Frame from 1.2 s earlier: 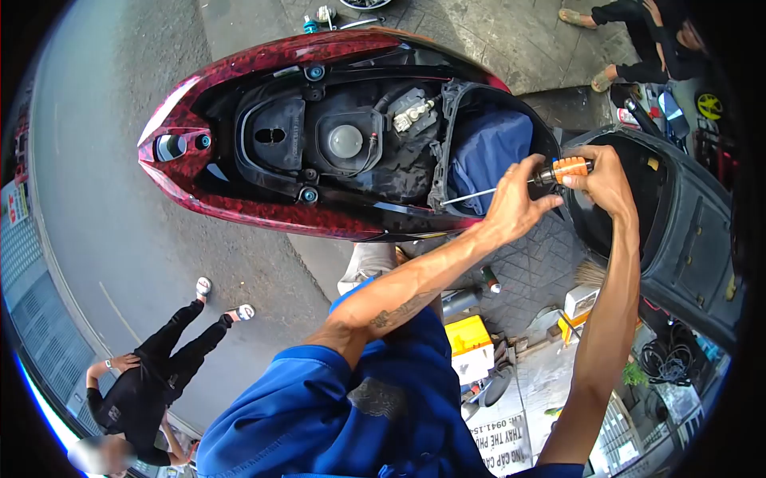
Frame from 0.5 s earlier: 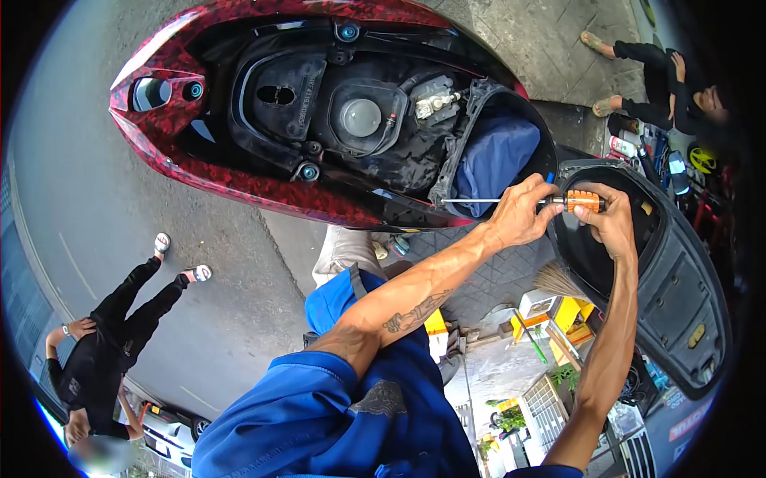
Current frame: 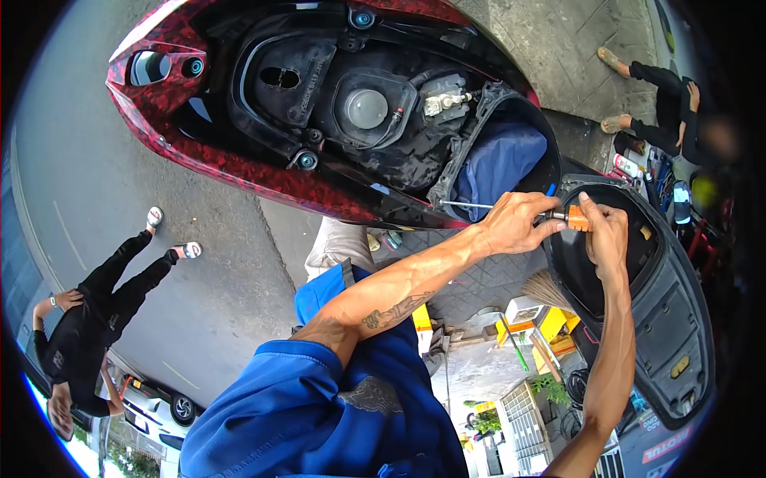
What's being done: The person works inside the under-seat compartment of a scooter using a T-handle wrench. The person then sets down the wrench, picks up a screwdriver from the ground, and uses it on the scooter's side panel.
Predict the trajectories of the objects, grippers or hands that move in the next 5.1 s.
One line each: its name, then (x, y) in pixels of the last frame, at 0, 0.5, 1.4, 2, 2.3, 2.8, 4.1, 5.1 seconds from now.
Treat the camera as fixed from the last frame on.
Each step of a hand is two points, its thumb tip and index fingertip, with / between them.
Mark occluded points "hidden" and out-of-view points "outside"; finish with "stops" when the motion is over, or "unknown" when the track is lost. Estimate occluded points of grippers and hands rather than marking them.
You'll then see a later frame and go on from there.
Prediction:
long screwdriver with orange and black handle: (527, 212) (520, 213) (521, 214) (518, 221) (520, 223) (526, 217) (520, 191) (234, 303)
left hand: (560, 226)/(558, 209) (551, 213)/(540, 215) (552, 220)/(542, 208) (546, 237)/(520, 225) (543, 242)/(517, 228) (540, 233)/(516, 222) (527, 195)/(509, 199) (242, 308)/(236, 299)
right hand: (577, 218)/(580, 214) (572, 204)/(572, 216) (580, 202)/(579, 205) (581, 220)/(583, 222) (586, 223)/(585, 226) (594, 215)/(591, 210) (594, 166)/(591, 156) (324, 336)/(324, 319)

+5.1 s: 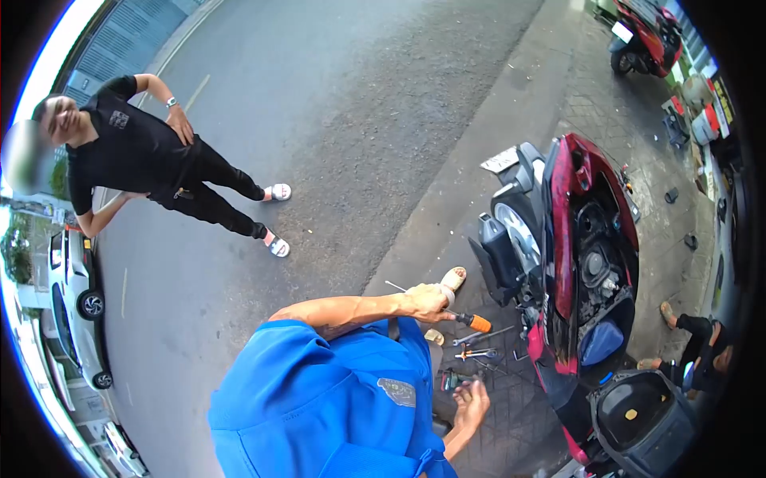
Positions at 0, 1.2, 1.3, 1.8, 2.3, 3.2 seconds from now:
long screwdriver with orange and black handle: (443, 311) (435, 42) (466, 34) (585, 52) (664, 106) (731, 233)
left hand: (456, 318)/(440, 311) outside outside outside/(652, 15) unknown
right hand: (484, 382)/(481, 373) (436, 46)/(438, 50) (463, 36)/(466, 40) (583, 50)/(584, 56) (664, 100)/(663, 106) (730, 226)/(730, 225)

